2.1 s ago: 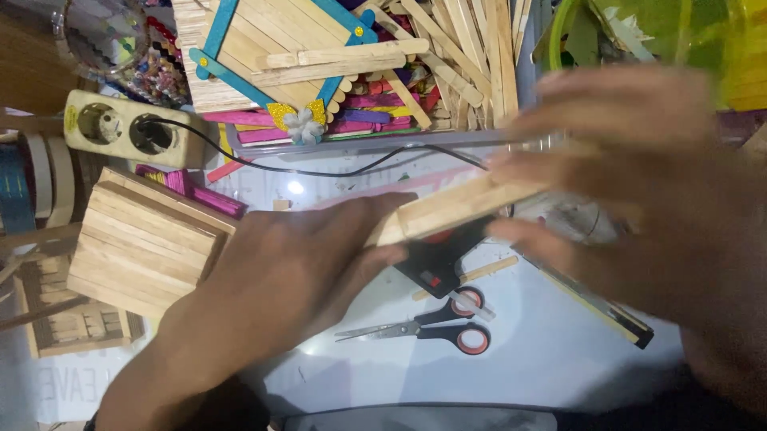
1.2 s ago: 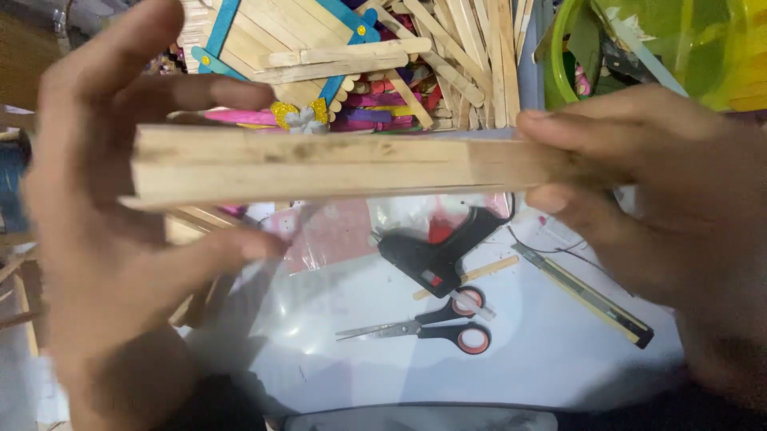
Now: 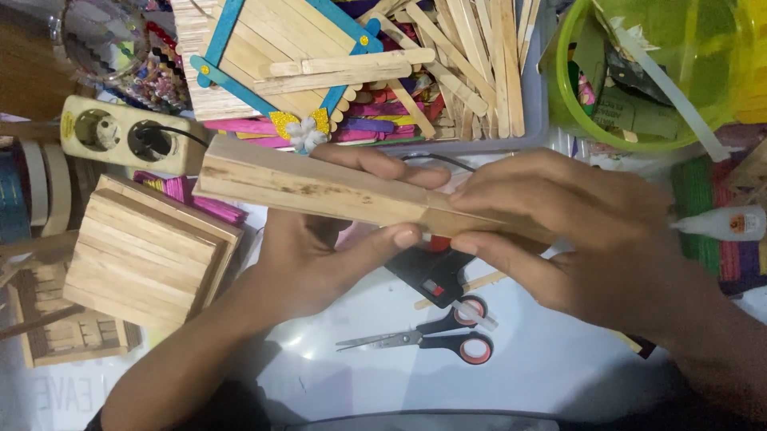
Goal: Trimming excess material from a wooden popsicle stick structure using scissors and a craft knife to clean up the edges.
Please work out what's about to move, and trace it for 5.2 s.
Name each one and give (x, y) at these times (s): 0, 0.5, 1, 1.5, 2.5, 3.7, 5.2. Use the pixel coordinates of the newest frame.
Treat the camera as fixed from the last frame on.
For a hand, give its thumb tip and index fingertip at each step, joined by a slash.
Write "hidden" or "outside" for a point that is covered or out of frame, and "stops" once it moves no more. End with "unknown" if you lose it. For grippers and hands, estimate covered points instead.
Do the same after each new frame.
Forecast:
long square tube of popsicle sticks: (395, 202) (361, 188) (411, 245) (398, 253) (401, 271) (244, 124) (217, 112)
black-handled scissors: (421, 338) (421, 338) (421, 338) (421, 338) (421, 338) (421, 338) (482, 387)
left hand: (413, 234)/(400, 172) (376, 211)/(385, 139) (424, 252)/(458, 229) (420, 265)/(455, 217) (413, 285)/(447, 252) (308, 193)/(334, 128) (295, 178)/(254, 81)
right hand: (452, 245)/(457, 199) (458, 270)/(447, 231) (475, 232)/(481, 166) (466, 273)/(469, 210) (485, 266)/(482, 257) (579, 263)/(565, 193) (537, 420)/(493, 370)

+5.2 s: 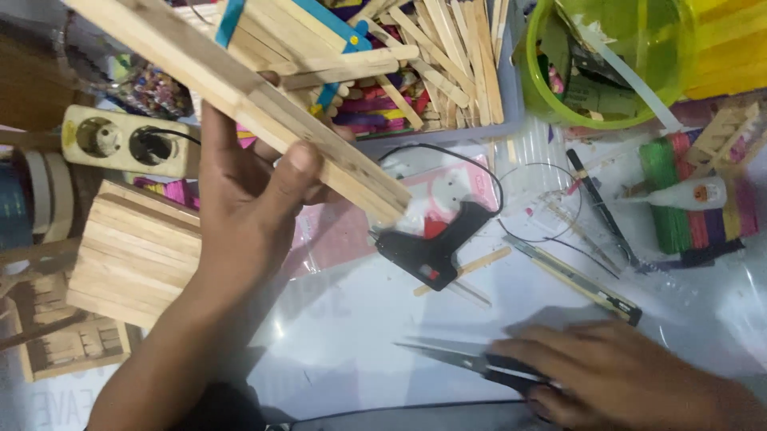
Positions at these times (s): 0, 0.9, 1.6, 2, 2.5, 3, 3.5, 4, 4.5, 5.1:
long square tube of popsicle sticks: (243, 99) (174, 105) (317, 192) (309, 202) (312, 199) (387, 196) (399, 195) (388, 199) (385, 206) (382, 216)
black-handled scissors: (485, 363) (447, 216) (476, 220) (476, 220) (485, 206) (499, 181) (479, 182) (470, 191) (471, 199) (470, 202)
left hand: (315, 153)/(271, 75) (294, 195)/(222, 84) (346, 223)/(334, 182) (348, 227)/(325, 192) (332, 210)/(349, 193) (396, 290)/(385, 285) (420, 204)/(421, 163) (409, 213)/(418, 163) (406, 225)/(402, 184) (403, 236)/(402, 204)
right hand: (538, 394)/(494, 350) (461, 294)/(458, 193) (455, 311)/(457, 200) (459, 315)/(454, 200) (473, 301)/(457, 206) (482, 275)/(470, 180) (485, 281)/(470, 177) (484, 299)/(464, 189) (499, 308)/(466, 198) (486, 306)/(465, 195)

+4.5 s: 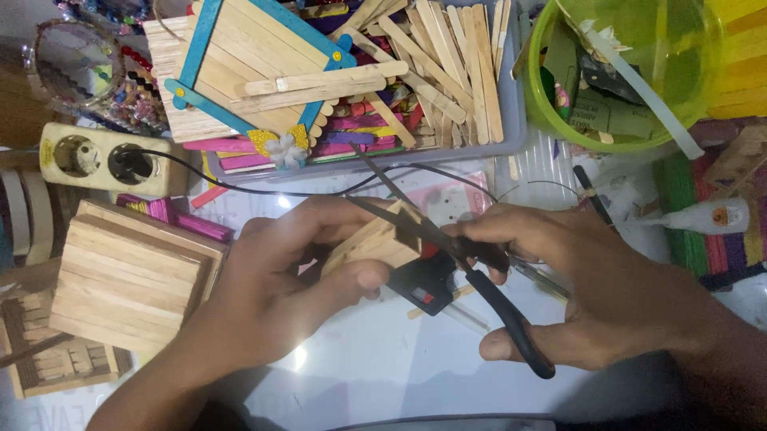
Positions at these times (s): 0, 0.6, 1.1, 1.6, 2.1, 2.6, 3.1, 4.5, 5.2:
long square tube of popsicle sticks: (357, 250) (354, 260) (349, 265) (358, 266) (361, 261) (359, 264) (351, 270) (348, 260) (362, 281)
black-handled scissors: (451, 247) (447, 251) (450, 251) (455, 255) (453, 253) (447, 246) (510, 233) (511, 199) (499, 215)
left hand: (379, 273)/(377, 224) (376, 285)/(378, 245) (373, 289)/(381, 241) (380, 292)/(384, 248) (381, 282)/(393, 237) (381, 286)/(397, 236) (377, 302)/(395, 236) (386, 273)/(402, 218) (415, 296)/(429, 251)
right hand: (487, 349)/(455, 225) (475, 344)/(453, 225) (471, 333)/(450, 226) (487, 352)/(457, 230) (493, 355)/(459, 234) (480, 348)/(454, 231) (506, 320)/(468, 223) (500, 295)/(477, 133) (449, 284)/(457, 237)

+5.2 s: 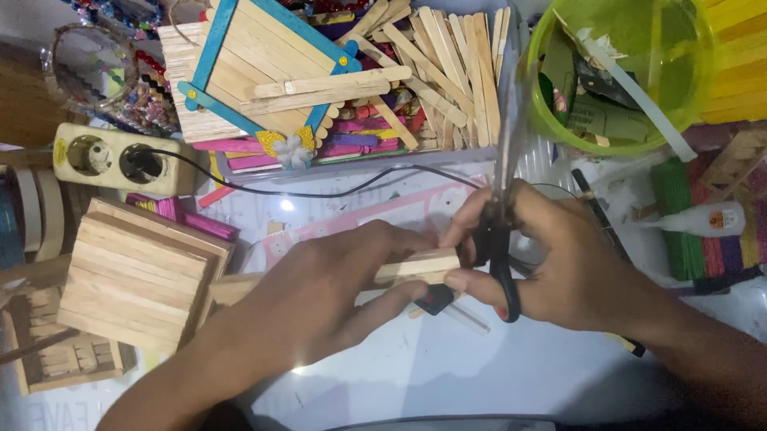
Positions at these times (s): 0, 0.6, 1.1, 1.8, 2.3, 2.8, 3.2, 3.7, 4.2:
long square tube of popsicle sticks: (366, 275) (318, 224) (198, 133) (203, 140) (195, 142) (185, 161) (171, 212) (162, 249) (166, 245)
black-handled scissors: (499, 213) (559, 176) (486, 209) (437, 255) (440, 256) (445, 259) (447, 266) (451, 269) (452, 261)
left hand: (417, 290)/(430, 247) (421, 284)/(420, 211) (338, 230)/(339, 182) (345, 249)/(354, 197) (345, 261)/(334, 181) (340, 263)/(324, 186) (332, 269)/(309, 212) (348, 295)/(341, 290) (279, 267)/(319, 241)
right hand: (450, 280)/(458, 234) (490, 262)/(487, 220) (480, 298)/(465, 217) (467, 339)/(437, 228) (475, 343)/(443, 227) (468, 332)/(454, 221) (469, 321)/(461, 228) (485, 300)/(468, 234) (495, 286)/(476, 233)

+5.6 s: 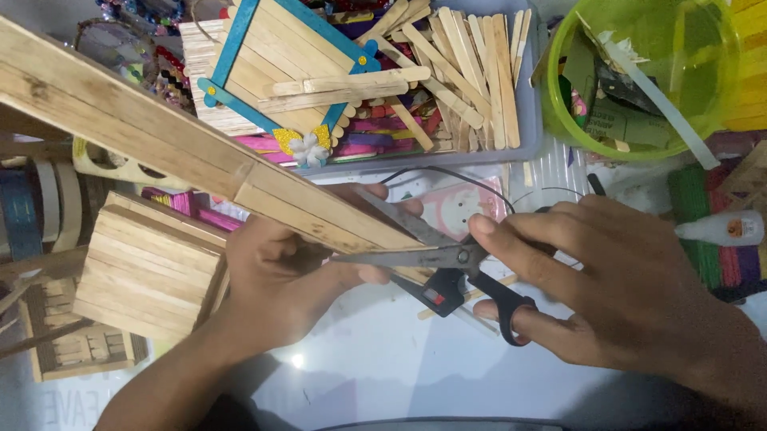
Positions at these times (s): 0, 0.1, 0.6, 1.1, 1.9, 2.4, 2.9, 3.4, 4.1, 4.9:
long square tube of popsicle sticks: (240, 177) (240, 179) (210, 219) (236, 227) (250, 233) (254, 228) (281, 240) (297, 250) (306, 250) (314, 254)
black-handled scissors: (463, 256) (463, 257) (482, 269) (465, 266) (467, 275) (469, 266) (463, 277) (459, 278) (454, 276) (453, 278)
left hand: (385, 271)/(382, 233) (384, 271)/(380, 242) (380, 287)/(364, 231) (393, 294)/(373, 232) (400, 296)/(397, 302) (397, 289)/(393, 289) (416, 305)/(434, 284) (424, 298)/(443, 306) (417, 292)/(437, 309) (425, 292)/(437, 309)
right hand: (503, 302)/(482, 230) (501, 308)/(481, 232) (508, 301)/(499, 231) (496, 299)/(484, 232) (524, 315)/(492, 254) (529, 277)/(494, 244) (523, 297)/(486, 246) (519, 303)/(483, 246) (521, 307)/(474, 242) (517, 296)/(471, 243)

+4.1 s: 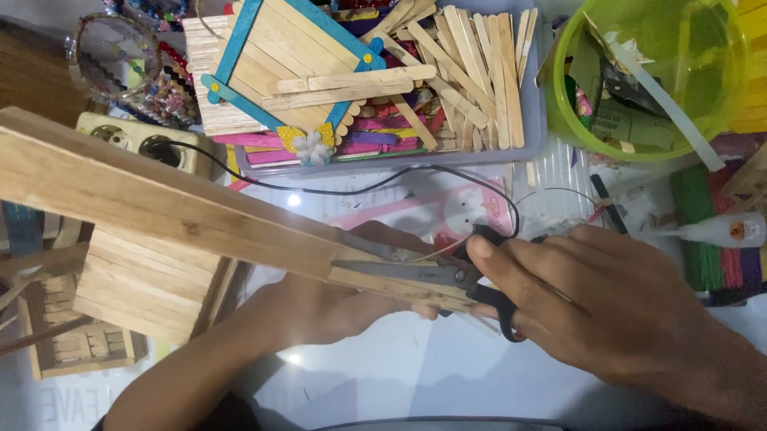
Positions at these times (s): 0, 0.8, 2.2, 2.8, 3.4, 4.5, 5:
long square tube of popsicle sticks: (312, 249) (319, 253) (377, 160) (318, 131) (255, 186) (395, 269) (373, 285)
black-handled scissors: (460, 277) (459, 278) (551, 180) (531, 223) (541, 214) (554, 225) hidden
yellow and black craft knife: hidden hidden (605, 325) (605, 325) (605, 325) (682, 335) (524, 202)
left hand: (423, 293)/(442, 309) (430, 292)/(442, 309) (408, 269)/(431, 223) (359, 222)/(391, 184) (362, 254)/(360, 195) (362, 274)/(415, 235) (384, 241)/(400, 174)
right hand: (524, 308)/(479, 243) (521, 297)/(475, 243) (522, 265)/(541, 135) (518, 309)/(515, 166) (565, 275)/(544, 180) (660, 336)/(655, 321) (537, 218)/(526, 171)

